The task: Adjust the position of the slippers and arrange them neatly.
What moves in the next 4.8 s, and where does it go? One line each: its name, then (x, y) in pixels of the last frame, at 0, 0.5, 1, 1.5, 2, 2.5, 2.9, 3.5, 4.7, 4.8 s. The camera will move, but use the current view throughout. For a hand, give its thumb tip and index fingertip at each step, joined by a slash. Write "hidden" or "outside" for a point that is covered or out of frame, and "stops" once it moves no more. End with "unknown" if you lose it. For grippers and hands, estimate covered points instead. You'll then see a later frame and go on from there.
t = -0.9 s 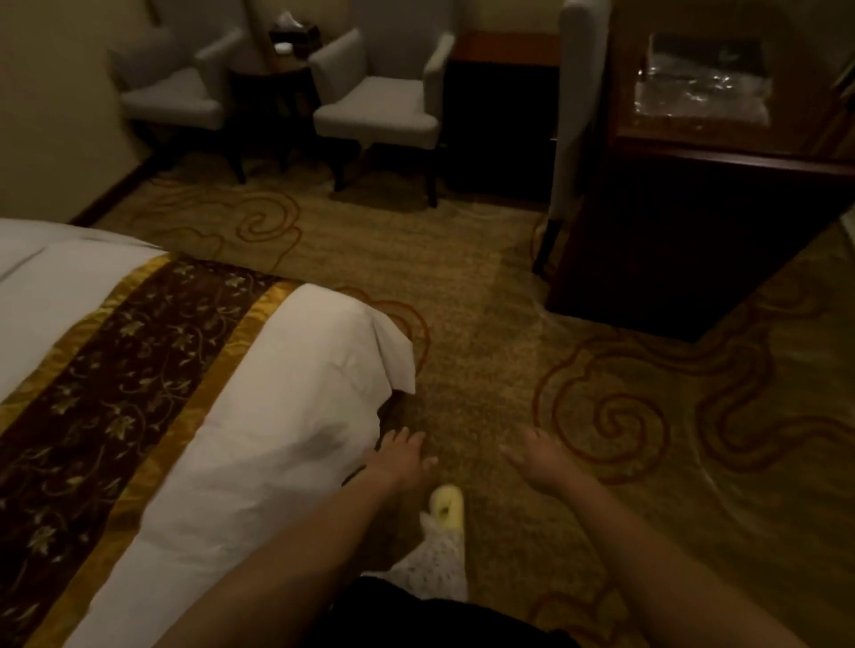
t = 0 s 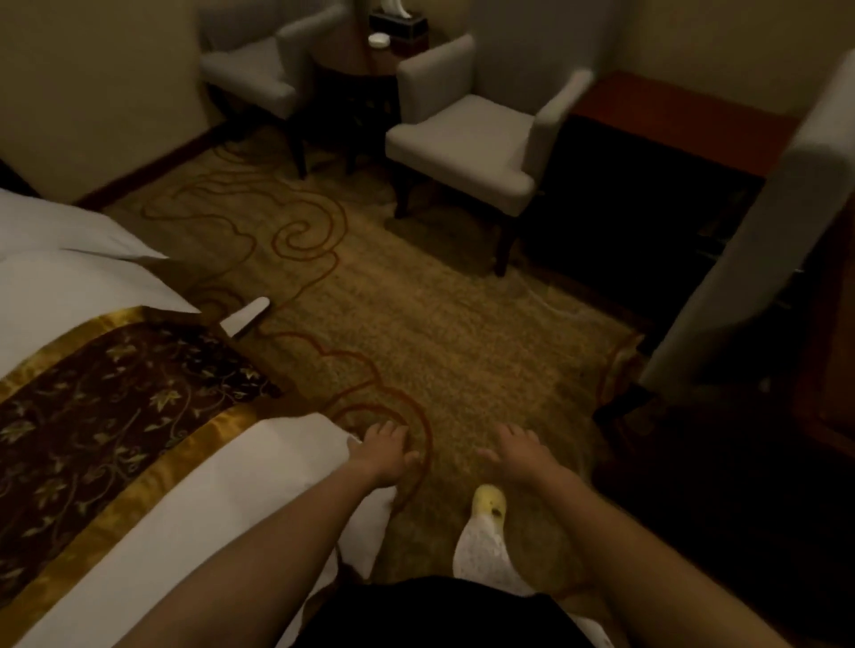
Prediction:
white slipper with dark trim: (244, 317) (244, 317) (244, 317) (244, 317) (244, 317) (244, 317) (244, 317) (239, 309) (225, 306) (225, 305)
left hand: (417, 447)/(403, 421) (403, 329)/(383, 322) (350, 225)/(336, 227) (288, 191)/(274, 201) (246, 185)/(235, 203) (203, 167)/(196, 186) (210, 179)/(206, 199) (246, 286)/(248, 299) (257, 315)/(255, 323) (257, 316)/(255, 323)
right hand: (477, 447)/(495, 425) (449, 310)/(460, 299) (372, 209)/(379, 205) (311, 172)/(309, 170) (259, 160)/(253, 164) (210, 146)/(205, 155) (201, 162)/(194, 173) (239, 282)/(233, 288) (230, 300)/(230, 301) (231, 299)/(230, 300)

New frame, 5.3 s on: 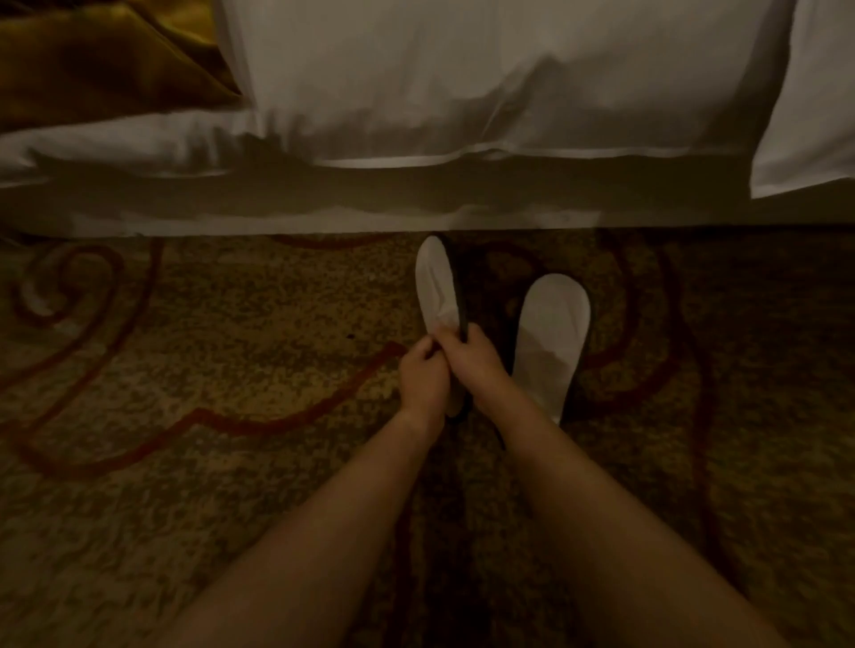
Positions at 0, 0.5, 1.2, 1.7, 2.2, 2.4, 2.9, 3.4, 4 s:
white slipper with dark trim: (549, 350) (549, 350) (549, 350) (549, 350) (544, 346) (495, 321) (471, 343) (521, 369) (521, 371)
white slipper with dark trim: (441, 318) (416, 403) (392, 364) (397, 369) (406, 375) stops
left hand: (446, 340)/(458, 328) (399, 291)/(375, 254) (377, 358)/(380, 351) (389, 386)/(379, 347) (441, 343)/(438, 297) (426, 314)/(406, 282) (430, 314)/(432, 295) (498, 399)/(465, 368) (505, 412)/(474, 379)
right hand: (439, 321)/(442, 326) (443, 379)/(440, 394) (407, 365)/(435, 330) (402, 390)/(437, 352) (504, 381)/(569, 352) (487, 375)/(532, 315) (513, 362)/(502, 289) (534, 369)/(553, 357) (534, 379)/(555, 353)

